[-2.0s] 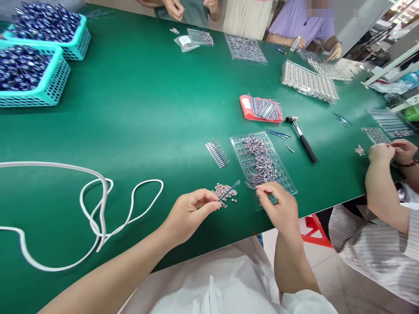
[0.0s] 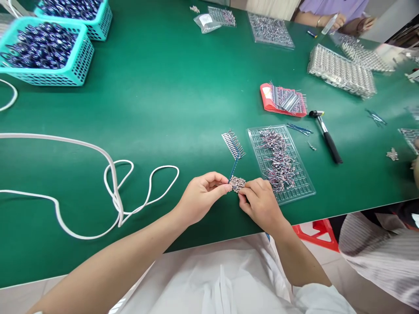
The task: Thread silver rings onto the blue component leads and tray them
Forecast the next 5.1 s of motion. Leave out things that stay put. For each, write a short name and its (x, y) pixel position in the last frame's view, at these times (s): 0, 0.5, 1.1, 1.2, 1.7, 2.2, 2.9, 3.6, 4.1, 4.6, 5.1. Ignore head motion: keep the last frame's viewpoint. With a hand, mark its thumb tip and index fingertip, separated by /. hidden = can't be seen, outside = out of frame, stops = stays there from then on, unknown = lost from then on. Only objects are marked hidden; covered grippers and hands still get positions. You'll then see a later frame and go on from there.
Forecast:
thin blue carrier strip: (234, 169) (246, 199) (237, 187) (236, 188) (238, 186) (241, 187) (242, 191) (249, 202) (247, 202) (247, 200) (248, 204)
left hand: (234, 187)/(228, 186) (238, 205)/(238, 207) (240, 204)/(236, 203) (241, 204)/(236, 204) (241, 202)/(236, 201) (241, 203)/(236, 204) (240, 203)/(237, 204) (239, 205)/(241, 207) stops
right hand: (242, 193)/(239, 195) (251, 198)/(248, 199) (252, 195)/(250, 195) (251, 196)/(249, 194) (251, 196)/(249, 193) (249, 196)/(250, 197) stops

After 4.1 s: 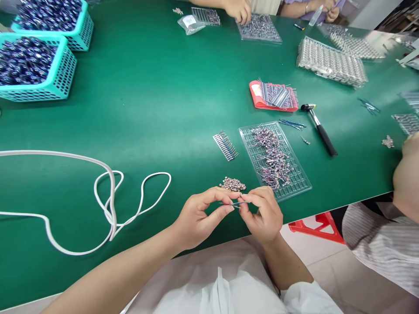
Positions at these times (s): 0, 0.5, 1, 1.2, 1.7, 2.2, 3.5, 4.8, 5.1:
thin blue carrier strip: (240, 203) (239, 202) (240, 205) (238, 199) (233, 184) (236, 184) (243, 190) stops
left hand: (230, 207)/(232, 209) (231, 208)/(231, 210) (231, 209)/(233, 210) (231, 206)/(230, 209) (231, 201)/(228, 201) (230, 201)/(228, 202) (230, 206)/(228, 212) stops
right hand: (243, 199)/(241, 199) (245, 199)/(242, 199) (245, 198)/(242, 198) (244, 198)/(242, 199) (242, 204)/(241, 205) (240, 204)/(240, 204) (236, 213)/(236, 210) stops

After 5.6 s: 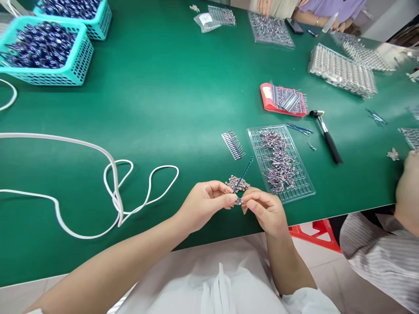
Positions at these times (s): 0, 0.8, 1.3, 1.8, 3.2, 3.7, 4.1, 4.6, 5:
thin blue carrier strip: (244, 174) (252, 186) (255, 201) (250, 187) (243, 168) (242, 170) (242, 169) (242, 168) (250, 186)
small blue leaded component: (239, 201) (243, 202) (244, 218) (266, 189) hidden hidden hidden hidden hidden
left hand: (240, 197)/(233, 197) (240, 202)/(236, 203) (240, 213)/(237, 220) (240, 204)/(235, 207) (235, 188)/(229, 187) (235, 189)/(229, 188) (234, 188)/(229, 187) (234, 188)/(229, 188) (237, 198)/(235, 199)
right hand: (247, 202)/(241, 203) (247, 203)/(245, 204) (250, 218)/(246, 218) (276, 195)/(271, 197) (243, 196)/(237, 195) (243, 200)/(237, 198) (243, 200)/(237, 198) (239, 194)/(237, 196) (248, 199)/(245, 200)

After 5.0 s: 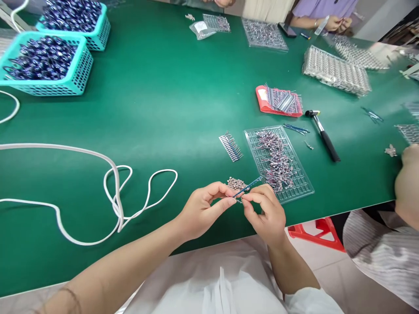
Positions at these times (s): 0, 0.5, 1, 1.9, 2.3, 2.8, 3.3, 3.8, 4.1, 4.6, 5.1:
thin blue carrier strip: (248, 187) (246, 191) (250, 194) (243, 180) (249, 186) (243, 181) (243, 178) (245, 183) (248, 186) (250, 189) (247, 183)
right hand: (246, 200)/(243, 201) (248, 198)/(247, 198) (248, 197)/(245, 198) (245, 203)/(243, 203) (244, 203)/(243, 203) (242, 205)/(242, 205) (243, 206)/(239, 204) (242, 208)/(239, 206) (241, 209)/(239, 207) (240, 210)/(239, 207) (241, 205)/(239, 204)

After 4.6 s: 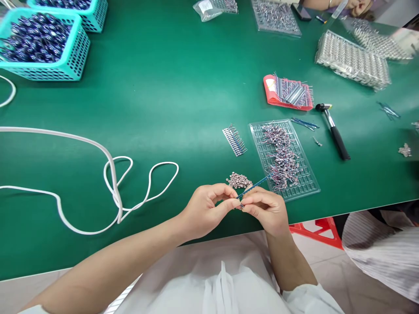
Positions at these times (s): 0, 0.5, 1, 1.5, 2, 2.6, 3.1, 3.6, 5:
thin blue carrier strip: (253, 186) (251, 179) (247, 175) (234, 175) (223, 167) (241, 183) (304, 122) hidden hidden
small blue leaded component: (242, 205) (240, 202) (242, 196) (236, 193) (278, 178) hidden hidden hidden hidden
left hand: (239, 202)/(238, 205) (240, 200)/(237, 200) (242, 198)/(239, 189) (232, 190)/(229, 197) (233, 183)/(229, 188) (241, 201)/(240, 206) (237, 189)/(240, 184) (229, 177)/(231, 173) (224, 173)/(228, 170)
right hand: (242, 207)/(242, 204) (244, 202)/(242, 201) (246, 197)/(244, 197) (242, 196)/(242, 202) (283, 182)/(279, 180) (244, 198)/(241, 194) (308, 127)/(311, 126) (277, 137)/(272, 135) (235, 154)/(238, 153)

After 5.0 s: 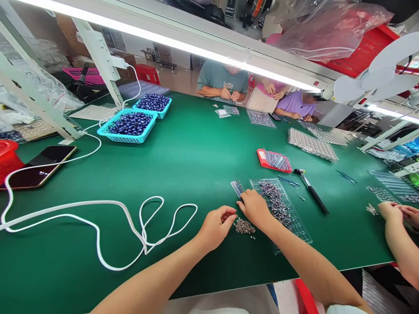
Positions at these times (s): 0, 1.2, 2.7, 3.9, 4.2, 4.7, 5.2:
comb-like strip of blue leaded components: (238, 188) (239, 196) (244, 227) (244, 230) (238, 232) (238, 233) (236, 227)
left hand: (235, 215)/(237, 214) (233, 200)/(241, 194) (243, 234)/(248, 231) (247, 223)/(241, 217) (241, 218)/(238, 220) (243, 221)/(240, 222) (239, 215)/(236, 218)
right hand: (240, 202)/(242, 201) (240, 207)/(235, 204) (254, 238)/(254, 224) (247, 244)/(247, 251) (248, 250)/(245, 252) (263, 242)/(257, 242) (256, 238)/(252, 239)

